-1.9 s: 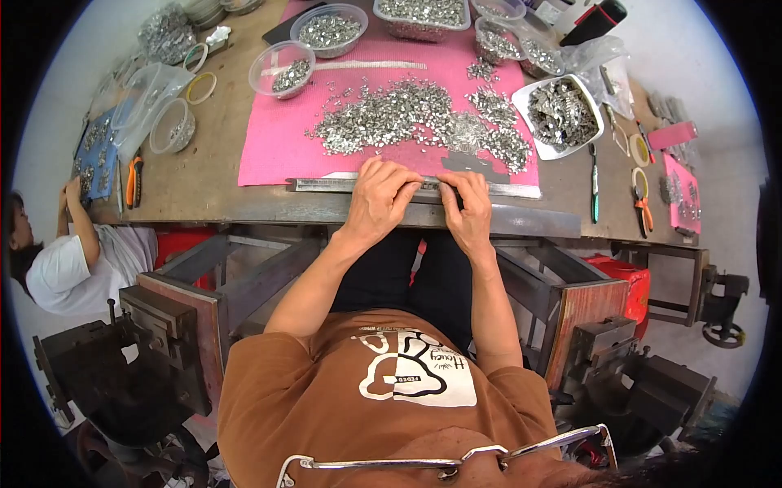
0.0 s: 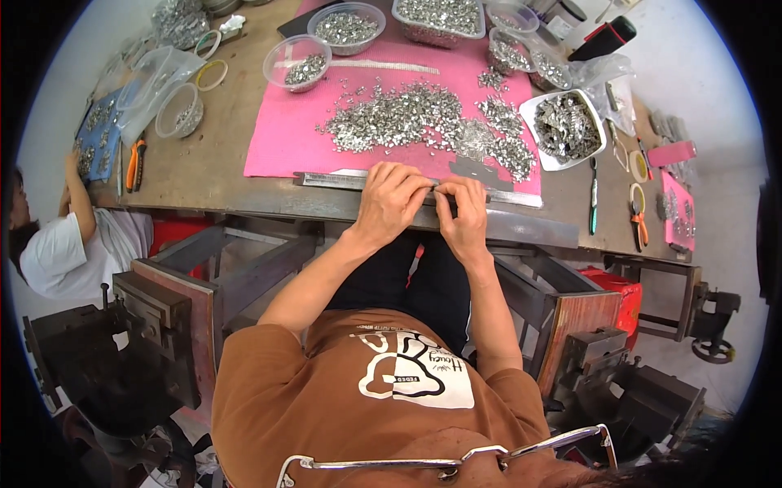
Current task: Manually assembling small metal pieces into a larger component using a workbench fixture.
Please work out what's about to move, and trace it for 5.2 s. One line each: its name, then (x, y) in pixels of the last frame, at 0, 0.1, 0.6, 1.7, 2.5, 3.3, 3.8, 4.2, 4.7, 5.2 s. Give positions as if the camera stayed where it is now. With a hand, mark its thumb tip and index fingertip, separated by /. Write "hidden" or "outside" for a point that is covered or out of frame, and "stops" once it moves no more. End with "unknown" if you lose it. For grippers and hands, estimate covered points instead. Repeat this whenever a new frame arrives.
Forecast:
left hand: (423, 190)/(426, 183) (424, 188)/(425, 184) (422, 186)/(422, 182) (423, 187)/(422, 183) (425, 188)/(423, 182) (420, 186)/(424, 178) (425, 187)/(428, 182) (433, 223)/(437, 231) (427, 201)/(425, 195) (425, 190)/(424, 183)

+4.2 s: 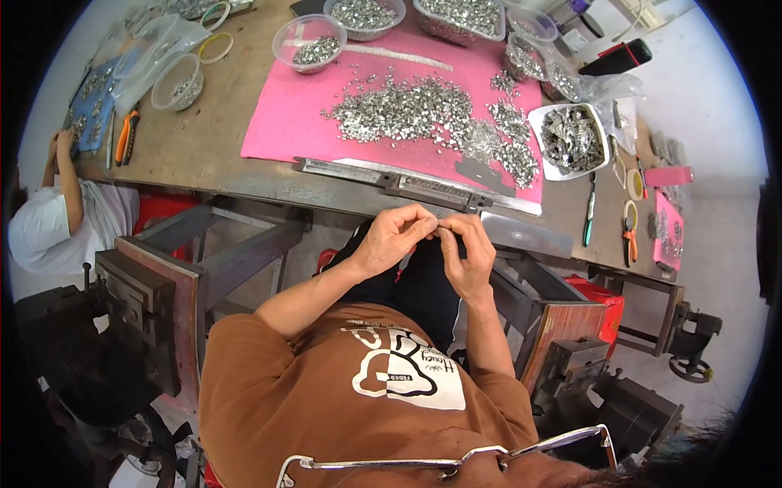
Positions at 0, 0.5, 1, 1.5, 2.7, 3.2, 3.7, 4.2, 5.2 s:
left hand: (433, 222)/(436, 230) (429, 199)/(428, 193) (427, 187)/(427, 180) (427, 187)/(427, 180) (429, 156)/(439, 132) (417, 156)/(417, 152) (426, 148)/(424, 143) (446, 191)/(445, 186) (429, 185)/(433, 180)
right hand: (440, 228)/(445, 222) (447, 198)/(451, 194) (439, 192)/(443, 185) (444, 191)/(445, 182) (449, 162)/(447, 140) (461, 168)/(458, 161) (448, 159)/(451, 156) (460, 191)/(462, 189) (450, 158)/(452, 155)

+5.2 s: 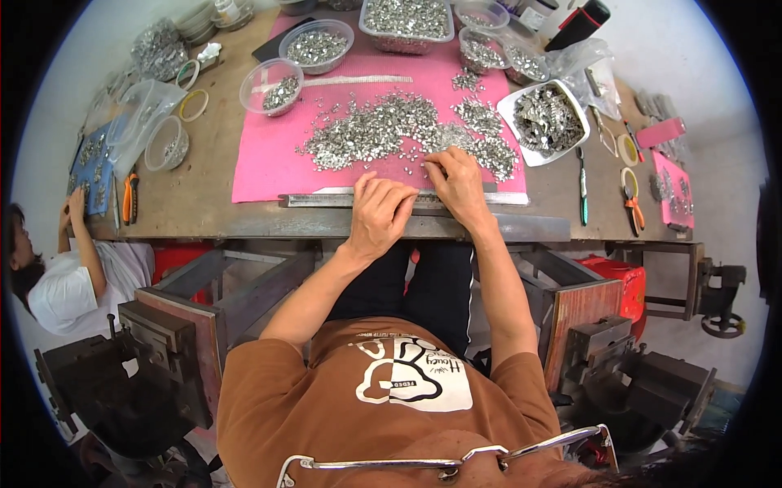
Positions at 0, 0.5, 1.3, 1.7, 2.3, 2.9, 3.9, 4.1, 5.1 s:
long narrow metal slide strip: (324, 201) (324, 201) (324, 201) (324, 201) (323, 202) (416, 206) (423, 204) (412, 201) (412, 201)
left hand: (409, 197)/(411, 191) (408, 197)/(411, 191) (424, 169)/(422, 166) (413, 109)/(411, 101) (304, 213)/(299, 191) (415, 208)/(424, 188) (414, 214)/(419, 196) (406, 162)/(411, 150) (405, 174)/(403, 173)
right hand: (427, 166)/(428, 163) (442, 191)/(446, 188) (441, 197)/(446, 188) (437, 200)/(442, 190) (456, 190)/(456, 185) (461, 210)/(463, 203) (480, 107)/(480, 103) (473, 96)/(475, 96) (443, 206)/(446, 202)

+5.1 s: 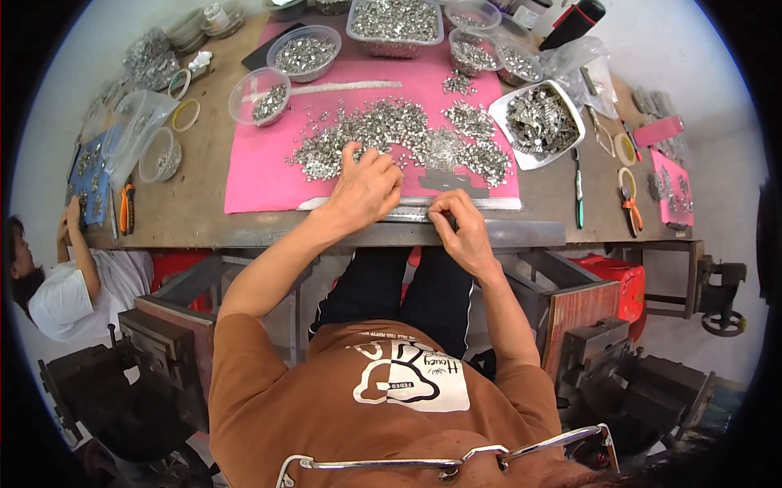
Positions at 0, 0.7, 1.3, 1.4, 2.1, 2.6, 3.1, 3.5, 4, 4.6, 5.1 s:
left hand: (396, 182)/(394, 180) (396, 193)/(395, 191) (395, 190)/(393, 186) (394, 190)/(392, 185) (415, 208)/(413, 205) (418, 211)/(416, 206) (410, 223)/(413, 201) (402, 221)/(408, 194) (406, 197)/(411, 182) (422, 117)/(425, 114) (422, 111)/(423, 108)
right hand: (434, 213)/(437, 210) (434, 214)/(434, 209) (429, 113)/(433, 115) (431, 120)/(435, 122) (431, 187)/(438, 187) (441, 187)/(445, 186) (431, 207)/(433, 207) (420, 210)/(423, 209) (422, 221)/(423, 210) (429, 214)/(429, 211) (431, 214)/(428, 210)

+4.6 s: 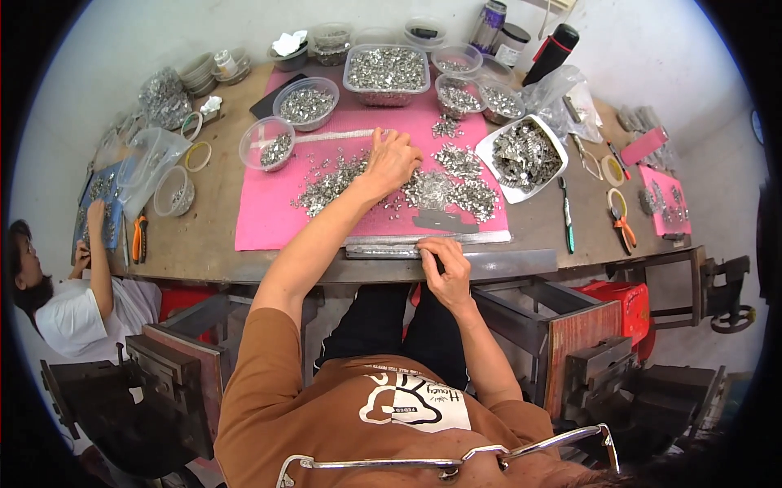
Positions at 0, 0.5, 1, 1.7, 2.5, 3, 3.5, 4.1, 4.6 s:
left hand: (415, 161)/(418, 157) (413, 154)/(415, 152) (406, 223)/(405, 221) (402, 244)/(402, 241) (402, 254)/(404, 244) (404, 255)/(405, 237) (403, 244)/(406, 231) (408, 207)/(413, 202) (397, 222)/(397, 218)
right hand: (424, 251)/(423, 247) (426, 250)/(423, 246) (459, 218)/(458, 213) (448, 216)/(452, 214) (423, 249)/(427, 247) (421, 248)/(426, 246) (425, 251)/(425, 247) (429, 245)/(426, 242) (452, 210)/(456, 210)

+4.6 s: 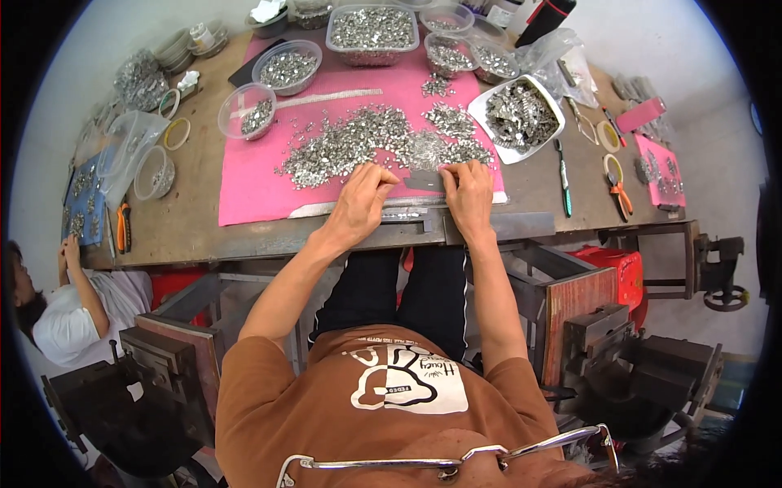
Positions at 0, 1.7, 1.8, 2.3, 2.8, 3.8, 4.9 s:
left hand: (388, 185)/(388, 180) (393, 224)/(394, 200) (393, 224)/(395, 200) (393, 223)/(395, 200) (340, 186)/(340, 180) (341, 190)/(338, 187) (359, 217)/(356, 211)
right hand: (445, 172)/(449, 171) (411, 210)/(415, 211) (411, 210)/(415, 211) (410, 210)/(413, 209) (404, 204)/(400, 199) (372, 212)/(373, 209) (363, 188)/(359, 185)

